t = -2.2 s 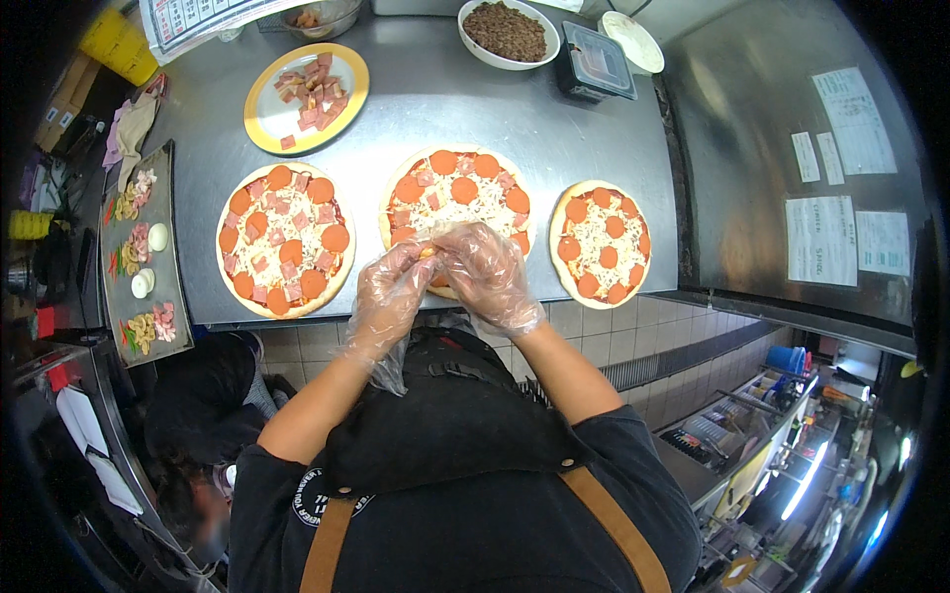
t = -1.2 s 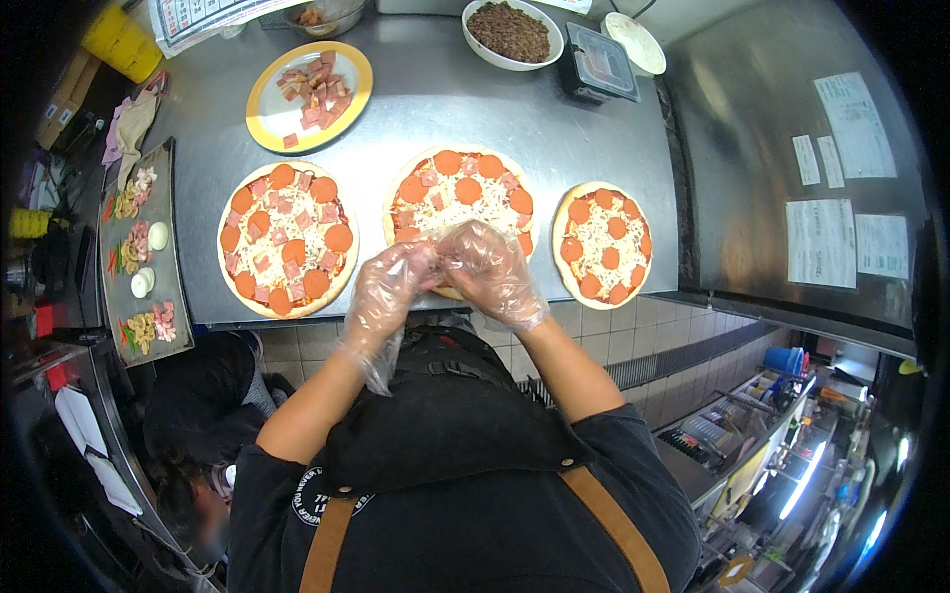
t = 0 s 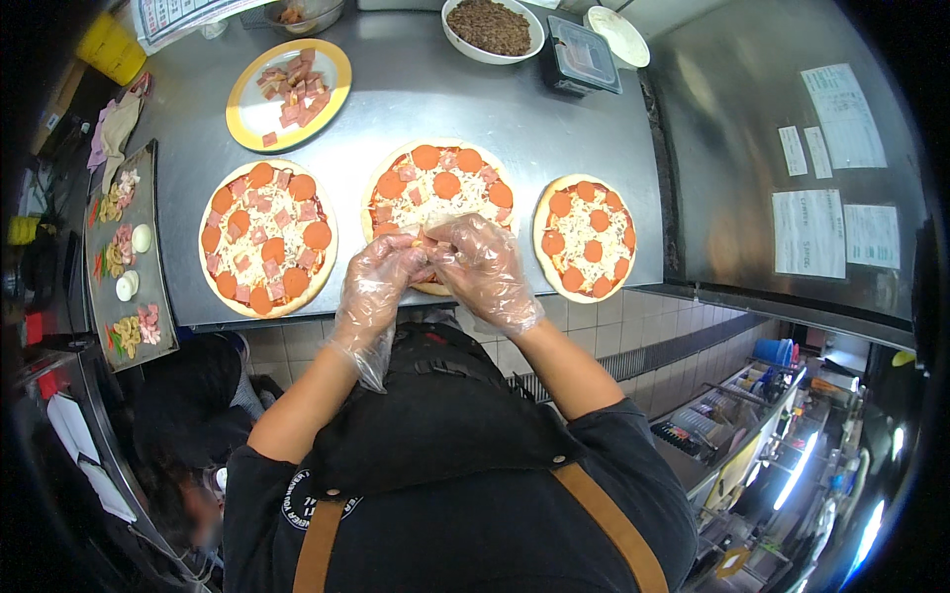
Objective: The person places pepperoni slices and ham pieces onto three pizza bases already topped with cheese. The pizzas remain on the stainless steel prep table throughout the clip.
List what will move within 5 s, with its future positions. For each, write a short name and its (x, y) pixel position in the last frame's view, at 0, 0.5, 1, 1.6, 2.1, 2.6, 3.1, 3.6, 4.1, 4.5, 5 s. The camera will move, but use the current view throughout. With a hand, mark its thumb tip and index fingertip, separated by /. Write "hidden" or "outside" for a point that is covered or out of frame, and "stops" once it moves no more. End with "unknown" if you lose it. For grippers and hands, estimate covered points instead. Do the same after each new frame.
small bunch of ham pieces: (422, 243) (429, 245) (426, 260) (408, 253) (457, 227) (378, 233) hidden hidden hidden hidden hidden
handful of ham pieces: (294, 87) (294, 87) (294, 87) (294, 87) (294, 87) (294, 87) (294, 87) (294, 87) (294, 87) (298, 90) (245, 95)
left hand: (417, 251)/(418, 244) (422, 254)/(424, 244) (417, 247)/(424, 244) (399, 243)/(402, 241) (455, 225)/(450, 228) (368, 233)/(368, 229) (220, 274)/(228, 265) (207, 323)/(212, 315) (290, 87)/(274, 69) (316, 111)/(302, 84) (256, 90)/(257, 89)
right hand: (430, 254)/(434, 240) (436, 249)/(444, 240) (441, 261)/(438, 244) (473, 199)/(476, 195) (463, 228)/(461, 228) (443, 207)/(444, 208) (357, 205)/(360, 195) (323, 93)/(331, 95) (349, 105)/(353, 103) (386, 109)/(385, 112) (375, 104)/(374, 110)

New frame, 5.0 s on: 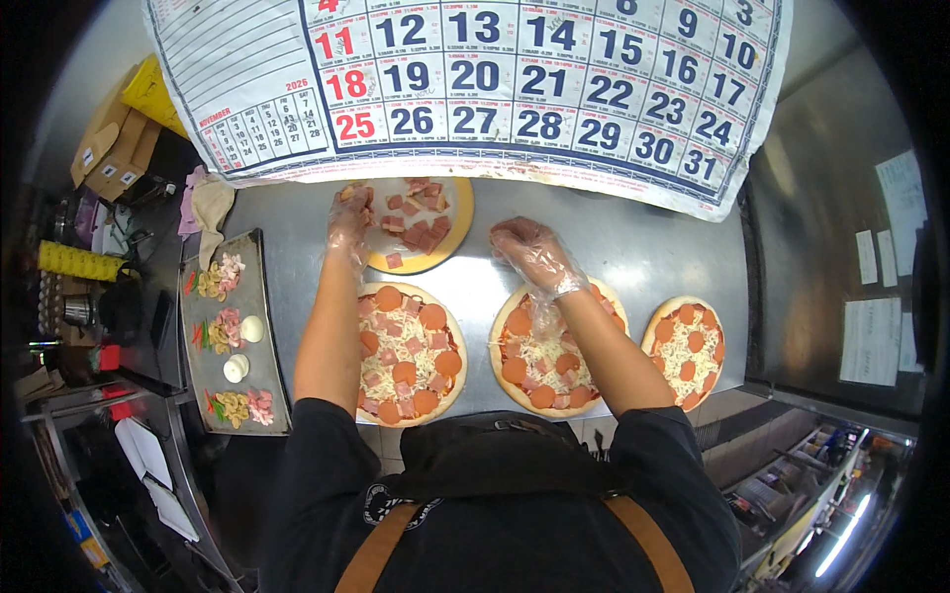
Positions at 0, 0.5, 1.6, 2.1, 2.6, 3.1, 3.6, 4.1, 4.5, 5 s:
handful of ham pieces: (353, 197) (420, 261) (707, 373) (697, 371) (681, 388) (693, 397) (681, 394) (676, 396) (674, 396) (667, 389)
left hand: (363, 187)/(364, 184) (409, 234)/(419, 228) (693, 344)/(692, 327) (675, 346)/(673, 334) (663, 366)/(659, 350) (680, 373)/(678, 363) (665, 372)/(663, 361) (661, 373)/(656, 360) (659, 373)/(653, 359) (637, 369)/(643, 361)
right hand: (497, 237)/(494, 235) (442, 278)/(445, 266) (710, 346)/(703, 339) (712, 345)/(707, 331) (701, 353)/(696, 345) (695, 365)/(696, 358) (701, 355)/(702, 355) (695, 364)/(696, 357) (704, 358)/(709, 356) (682, 354)/(684, 348)

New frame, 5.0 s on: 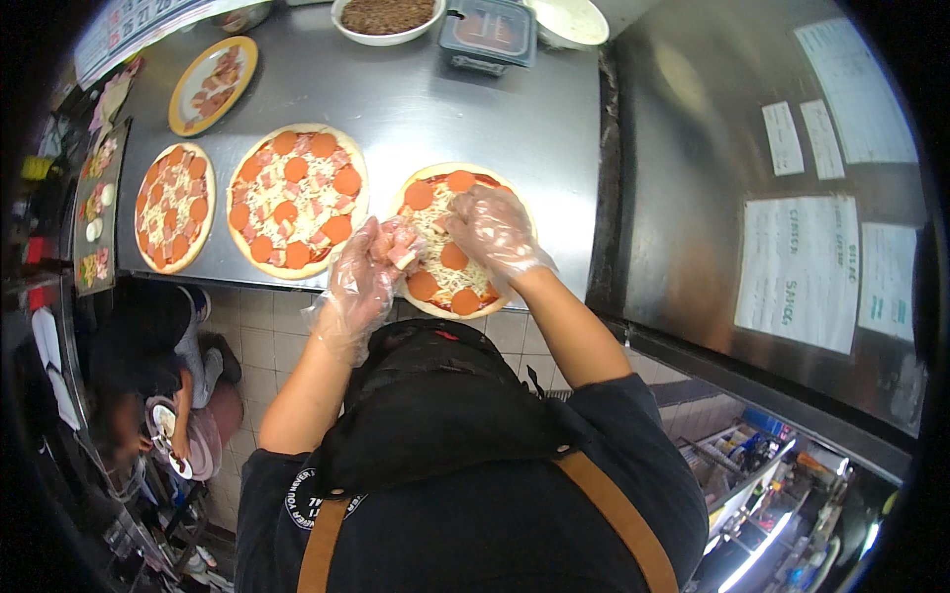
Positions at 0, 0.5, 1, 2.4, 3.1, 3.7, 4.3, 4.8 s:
handful of ham pieces: (398, 245) (411, 240) (389, 233) (384, 241) (373, 237) (350, 248) (346, 259) (365, 250)
left hand: (371, 222)/(392, 221) (400, 233)/(408, 217) (363, 227)/(382, 214) (392, 245)/(392, 226) (372, 240)/(376, 227) (354, 250)/(355, 233) (338, 239)/(346, 236) (333, 233)/(360, 224)
right hand: (452, 221)/(460, 218) (432, 244)/(441, 242) (447, 185)/(457, 188) (410, 232)/(415, 233) (433, 224)/(435, 222) (413, 212)/(419, 204) (419, 256)/(431, 259) (394, 267)/(390, 255)

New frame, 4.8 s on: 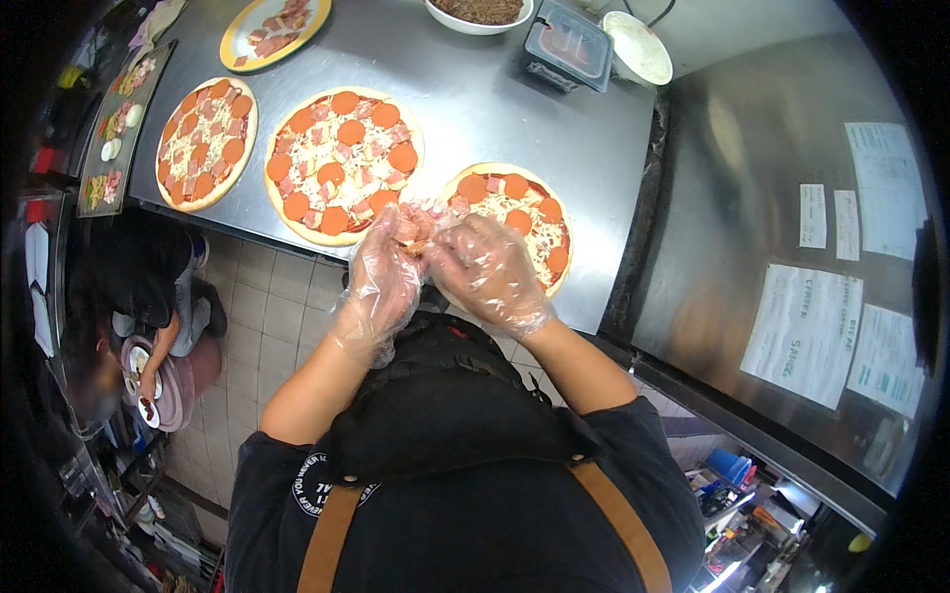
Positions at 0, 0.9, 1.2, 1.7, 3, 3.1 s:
handful of ham pieces: (413, 231) (444, 229) (443, 230) (450, 232) (473, 260) (463, 260)
left hand: (384, 206)/(412, 203) (451, 231)/(451, 221) (446, 231)/(449, 223) (445, 227)/(450, 218) (483, 262)/(480, 252) (480, 260)/(477, 250)
right hand: (441, 254)/(440, 242) (476, 232)/(480, 221) (478, 245)/(479, 231) (477, 255)/(480, 241) (523, 273)/(524, 269) (530, 276)/(530, 274)

